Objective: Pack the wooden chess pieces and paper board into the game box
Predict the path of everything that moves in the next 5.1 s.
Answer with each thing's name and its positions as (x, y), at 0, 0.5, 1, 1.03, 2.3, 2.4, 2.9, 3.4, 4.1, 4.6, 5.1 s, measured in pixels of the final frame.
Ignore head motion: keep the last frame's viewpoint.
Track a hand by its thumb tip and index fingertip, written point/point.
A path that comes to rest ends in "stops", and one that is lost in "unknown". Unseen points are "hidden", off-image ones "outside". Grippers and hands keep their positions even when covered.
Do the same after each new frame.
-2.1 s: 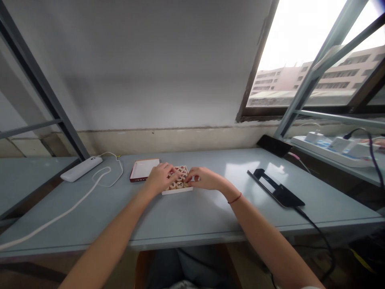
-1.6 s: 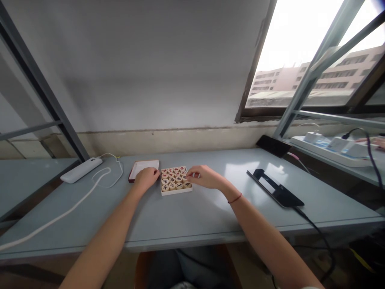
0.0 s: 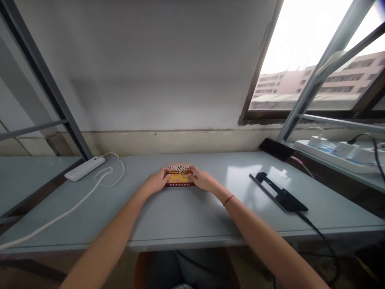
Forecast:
red and yellow box lid: (180, 175) (181, 174) (181, 174) (181, 174) (181, 174) (181, 174) (181, 174) (181, 174) (181, 173) (180, 167) (177, 165)
left hand: (170, 176)/(168, 173) (163, 163)/(160, 166) (162, 171)/(160, 173) (162, 171)/(160, 174) (163, 173)/(163, 174) (163, 173)/(163, 174) (163, 173)/(163, 174) (163, 173)/(163, 174) (169, 165)/(170, 165) (181, 179)/(177, 163) (179, 177)/(181, 167)
right hand: (190, 175)/(189, 169) (197, 165)/(198, 167) (197, 166)/(198, 168) (197, 166)/(198, 168) (196, 168)/(196, 169) (196, 168)/(196, 169) (196, 168)/(196, 169) (196, 169)/(196, 169) (192, 161)/(195, 171) (189, 158)/(185, 158) (187, 160)/(182, 155)

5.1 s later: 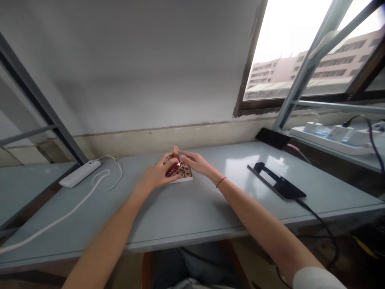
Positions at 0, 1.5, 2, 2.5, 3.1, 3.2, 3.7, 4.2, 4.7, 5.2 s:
red and yellow box lid: (173, 163) (141, 173) (139, 177) stops
white box tray of chess pieces: (181, 173) (176, 171) (172, 171) stops
round wooden chess piece: hidden hidden hidden hidden (161, 159) (169, 160) (192, 158) (190, 162) hidden hidden
left hand: (176, 174)/(177, 164) (158, 171)/(160, 170) (158, 167)/(158, 164) (165, 163)/(161, 167) (164, 160)/(163, 158) (170, 160)/(168, 158) (166, 162)/(164, 166) (164, 163)/(161, 168) (163, 165)/(162, 166) (173, 158)/(172, 157)
right hand: (182, 157)/(177, 152) (188, 166)/(185, 165) (185, 165)/(181, 168) (184, 165)/(180, 167) (183, 164)/(181, 157) (179, 165)/(177, 156) (190, 159)/(189, 156) (189, 162)/(188, 159) (189, 163)/(189, 157) (175, 166)/(172, 158)

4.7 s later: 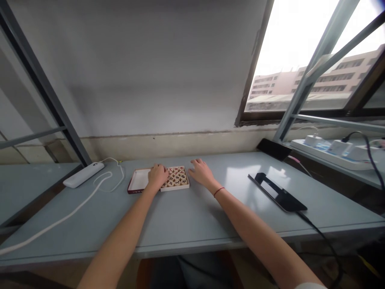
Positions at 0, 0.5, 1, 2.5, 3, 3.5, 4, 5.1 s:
round wooden chess piece: hidden (178, 165) (196, 167) (193, 162) (191, 164) hidden hidden (191, 162)
round wooden chess piece: hidden hidden hidden hidden hidden hidden (186, 157) (197, 160)
left hand: (166, 170)/(164, 171) (176, 164)/(175, 163) (160, 169)/(160, 168) (161, 170)/(163, 169) (166, 167)/(164, 171) (170, 167)/(169, 168) (172, 159)/(172, 159) (178, 169)/(177, 162)
right hand: (191, 170)/(191, 163) (178, 172)/(174, 164) (197, 168)/(196, 166) (193, 165)/(193, 163) (190, 166)/(189, 165) (187, 167)/(185, 165) (188, 161)/(186, 157) (196, 162)/(196, 159)

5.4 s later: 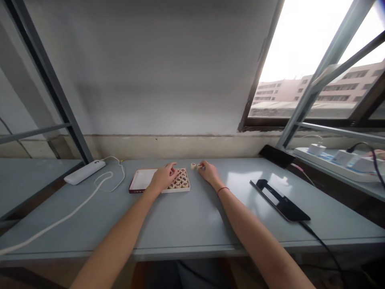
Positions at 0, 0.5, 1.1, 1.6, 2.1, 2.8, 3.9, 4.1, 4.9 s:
round wooden chess piece: hidden hidden hidden (184, 166) (204, 167) hidden (202, 168) stops
round wooden chess piece: hidden hidden hidden (179, 165) (171, 167) (188, 161) (202, 164) stops
left hand: (177, 171)/(177, 165) (175, 170)/(173, 173) (179, 170)/(180, 170) (178, 165)/(178, 164) (175, 170)/(173, 168) (182, 173)/(179, 165) (169, 169)/(170, 169) (169, 170)/(168, 176) (181, 170)/(184, 169)
right hand: (201, 168)/(200, 166) (200, 165)/(200, 163) (186, 169)/(185, 171) (182, 169)/(182, 165) (207, 168)/(205, 167) (191, 164)/(190, 163) (203, 165)/(202, 162) (190, 168)/(187, 167) (186, 171)/(183, 169)

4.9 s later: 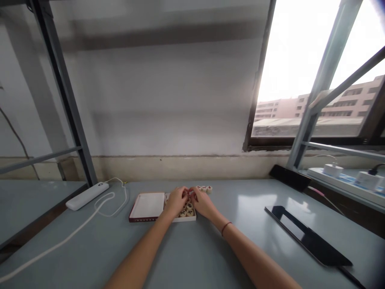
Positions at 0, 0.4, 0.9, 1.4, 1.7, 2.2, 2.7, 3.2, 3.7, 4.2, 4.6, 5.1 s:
round wooden chess piece: hidden (191, 189) (216, 190) stops
round wooden chess piece: hidden (185, 188) (182, 189) (193, 187) (220, 184) (216, 187) stops
round wooden chess piece: hidden hidden hidden hidden hidden hidden hidden hidden hidden (190, 194) (205, 193) (199, 197)
round wooden chess piece: hidden hidden hidden hidden hidden hidden hidden hidden hidden (183, 191) (176, 185) (187, 194)
left hand: (187, 194)/(190, 192) (185, 187)/(185, 185) (183, 192)/(182, 185) (188, 196)/(187, 187) (184, 196)/(184, 189) (182, 196)/(183, 192) (170, 196)/(168, 201) (171, 201)/(171, 203) (173, 203)/(175, 201) (187, 192)/(189, 190) (179, 188)/(179, 181) (191, 198)/(190, 190)
right hand: (193, 195)/(188, 193) (194, 189)/(191, 185) (218, 191)/(216, 190) (196, 188)/(194, 187) (220, 188)/(219, 183) (217, 192)/(216, 188) (190, 198)/(188, 197) (187, 201)/(188, 203) (187, 201)/(189, 203) (186, 196)/(185, 198) (206, 190)/(206, 199) (197, 192)/(202, 202)

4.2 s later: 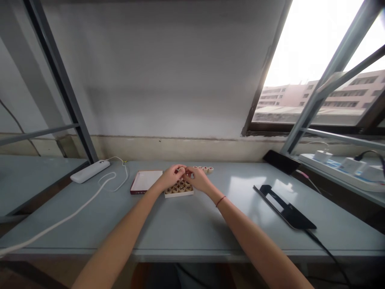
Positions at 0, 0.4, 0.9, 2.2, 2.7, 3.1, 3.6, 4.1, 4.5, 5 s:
round wooden chess piece: (187, 172) (201, 172) (196, 175) stops
round wooden chess piece: (180, 169) (174, 164) (184, 172) (198, 172) (197, 171) hidden hidden hidden hidden (197, 171)
round wooden chess piece: hidden hidden hidden hidden hidden hidden hidden (185, 173) (185, 174) (203, 172)
left hand: (185, 170)/(186, 168) (177, 167)/(177, 161) (188, 175)/(187, 168) (186, 176)/(186, 172) (176, 174)/(174, 179) (177, 178)/(173, 183) (180, 176)/(178, 175) (184, 171)/(182, 172) (179, 172)/(179, 172) (182, 175)/(181, 174)
right hand: (184, 174)/(182, 175) (202, 169)/(202, 177) (194, 170)/(198, 179) (196, 176)/(200, 178) (197, 175)/(201, 179) (185, 177)/(186, 178) (184, 177)/(184, 171) (185, 175)/(183, 176) (184, 179)/(185, 177) (205, 174)/(204, 174)

